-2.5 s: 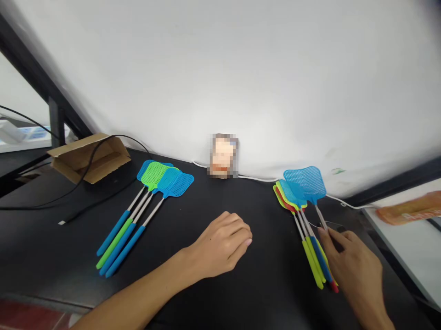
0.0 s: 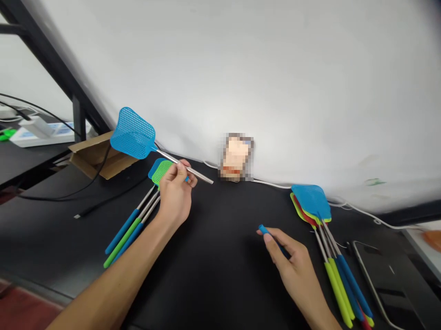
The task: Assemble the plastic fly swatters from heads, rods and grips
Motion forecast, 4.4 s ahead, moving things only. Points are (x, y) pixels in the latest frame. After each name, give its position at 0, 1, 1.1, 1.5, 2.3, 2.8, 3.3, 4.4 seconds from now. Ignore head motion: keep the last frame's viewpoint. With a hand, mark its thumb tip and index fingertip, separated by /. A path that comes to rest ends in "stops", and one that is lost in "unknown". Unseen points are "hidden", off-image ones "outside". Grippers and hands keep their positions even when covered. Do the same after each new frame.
blue swatter head: (133, 134) (299, 217) (297, 217) (296, 224) (305, 233) (298, 221) (335, 209) (249, 220)
telescopic metal rod: (185, 167) (263, 242) (263, 242) (258, 245) (248, 250) (245, 257) (242, 263) (224, 237)
blue swatter grip: (265, 232) (270, 226) (270, 226) (270, 226) (270, 226) (270, 226) (270, 226) (285, 233)
left hand: (192, 162)/(191, 170) (269, 244)/(267, 254) (268, 243)/(270, 254) (270, 244)/(267, 261) (267, 242)/(269, 261) (275, 248)/(270, 270) (264, 232)/(265, 249) (237, 220)/(231, 221)
right hand: (265, 238)/(260, 234) (283, 238)/(277, 238) (284, 238)/(277, 246) (278, 234)/(279, 256) (280, 255)/(266, 233) (299, 234)/(276, 247) (349, 215)/(334, 225) (285, 232)/(290, 239)

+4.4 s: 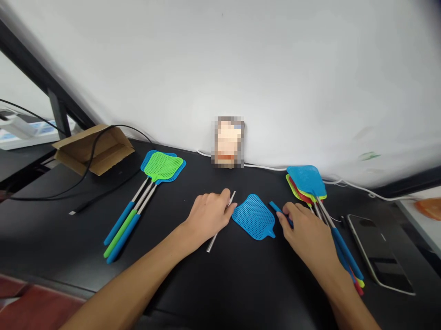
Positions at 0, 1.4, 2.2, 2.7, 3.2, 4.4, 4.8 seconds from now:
telescopic metal rod: (221, 222) (243, 215) (233, 195) (226, 193) (223, 190) (218, 179) (219, 180)
blue swatter grip: (279, 212) (276, 215) (269, 205) (268, 204) (267, 201) (257, 197) (257, 198)
left hand: (233, 204)/(226, 205) (240, 225)/(234, 230) (240, 197)/(236, 201) (237, 193)/(233, 197) (234, 191)/(231, 195) (226, 175)/(224, 180) (227, 174)/(225, 182)
right hand: (281, 212)/(286, 218) (274, 215)/(280, 219) (266, 202)/(270, 205) (268, 203)/(269, 206) (264, 200)/(267, 202) (253, 197)/(255, 188) (254, 199)/(253, 196)

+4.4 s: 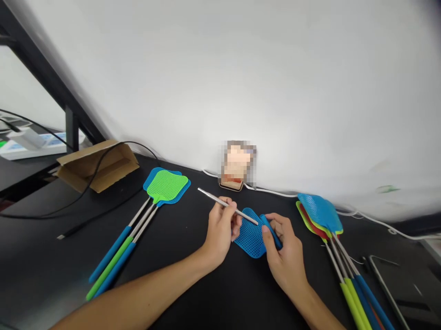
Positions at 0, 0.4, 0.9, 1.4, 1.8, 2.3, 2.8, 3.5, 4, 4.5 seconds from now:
telescopic metal rod: (227, 206) (228, 208) (229, 208) (230, 208) (230, 208) (232, 206) (239, 211) (238, 213) (242, 216) (240, 218)
blue swatter grip: (271, 233) (272, 236) (274, 244) (274, 242) (273, 242) (273, 241) (272, 242) (272, 241) (272, 249) (264, 257)
left hand: (236, 202)/(233, 207) (237, 202)/(234, 210) (237, 202)/(235, 209) (239, 203)/(237, 212) (240, 203)/(238, 211) (236, 201)/(238, 212) (253, 213)/(251, 222) (241, 204)/(242, 215) (250, 211)/(247, 221) (251, 214)/(250, 234)
right hand: (265, 229)/(266, 219) (267, 233)/(265, 227) (264, 240)/(262, 233) (264, 240)/(266, 234) (264, 238)/(262, 232) (265, 239)/(266, 234) (264, 240)/(264, 235) (265, 240)/(264, 235) (266, 245)/(261, 245) (258, 257)/(254, 249)

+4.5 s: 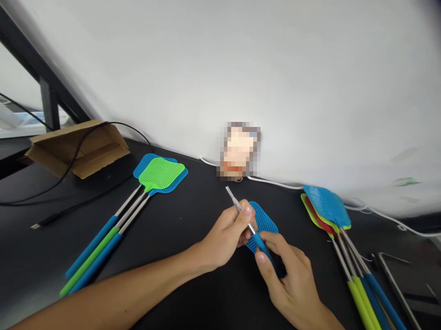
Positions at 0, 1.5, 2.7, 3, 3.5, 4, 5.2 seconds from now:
blue swatter head: (263, 225) (263, 225) (263, 225) (263, 225) (263, 225) (265, 235) (332, 206)
telescopic metal rod: (240, 210) (299, 232) (312, 238) (263, 241) (243, 214) (234, 207) (258, 236)
blue swatter grip: (266, 254) (204, 275) (203, 276) (205, 281) (215, 268) (224, 264) (211, 275)
left hand: (253, 205)/(251, 227) (278, 243)/(261, 261) (282, 256)/(260, 271) (274, 239)/(262, 262) (252, 201)/(251, 220) (238, 193)/(241, 208) (266, 233)/(276, 230)
right hand: (259, 253)/(255, 244) (330, 209)/(327, 216) (369, 209)/(372, 225) (275, 230)/(271, 234) (271, 219)/(274, 212) (248, 236)/(262, 233) (301, 218)/(295, 226)

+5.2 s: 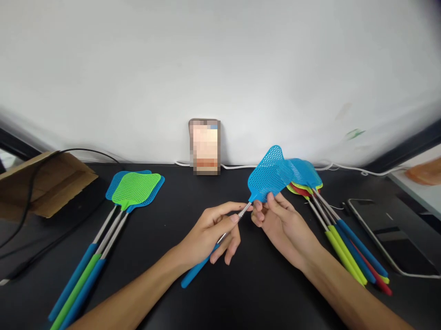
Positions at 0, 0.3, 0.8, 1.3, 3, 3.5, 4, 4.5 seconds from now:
blue swatter head: (270, 174) (268, 176) (266, 181) (297, 199) (245, 179) (308, 165) (298, 173) (298, 173)
telescopic metal rod: (236, 220) (235, 221) (234, 219) (240, 245) (249, 256) (339, 203) (320, 206) (320, 206)
blue swatter grip: (196, 270) (197, 270) (194, 274) (195, 293) (253, 310) (366, 242) (355, 247) (345, 251)
left hand: (240, 215)/(253, 209) (240, 215)/(252, 209) (239, 214)/(251, 215) (247, 235)/(249, 261) (261, 256)/(251, 243) (265, 261)/(275, 280) (273, 291)/(280, 301) (209, 233)/(214, 235)
right hand: (268, 192)/(265, 201) (268, 192)/(264, 202) (263, 199)/(262, 213) (279, 203)/(258, 197) (240, 320)/(234, 288) (354, 237)/(352, 223) (297, 226)/(298, 213) (215, 230)/(215, 237)

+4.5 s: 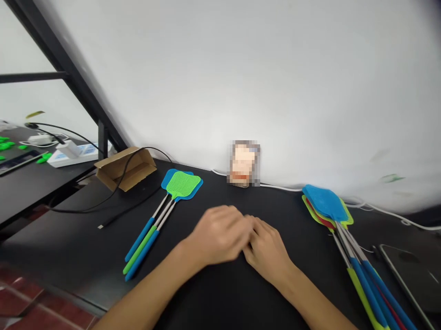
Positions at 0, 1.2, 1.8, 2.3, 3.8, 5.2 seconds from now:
green swatter head with metal rod: (181, 188) hidden (220, 181) (217, 188) (223, 178) (235, 176)
green swatter grip: (140, 249) hidden (268, 229) (275, 241) (268, 236) (285, 232)
right hand: (243, 231)/(242, 237) (250, 227)/(243, 228) (270, 231)/(262, 238) (275, 231)/(265, 245) (271, 236)/(263, 246) (280, 230)/(281, 225)

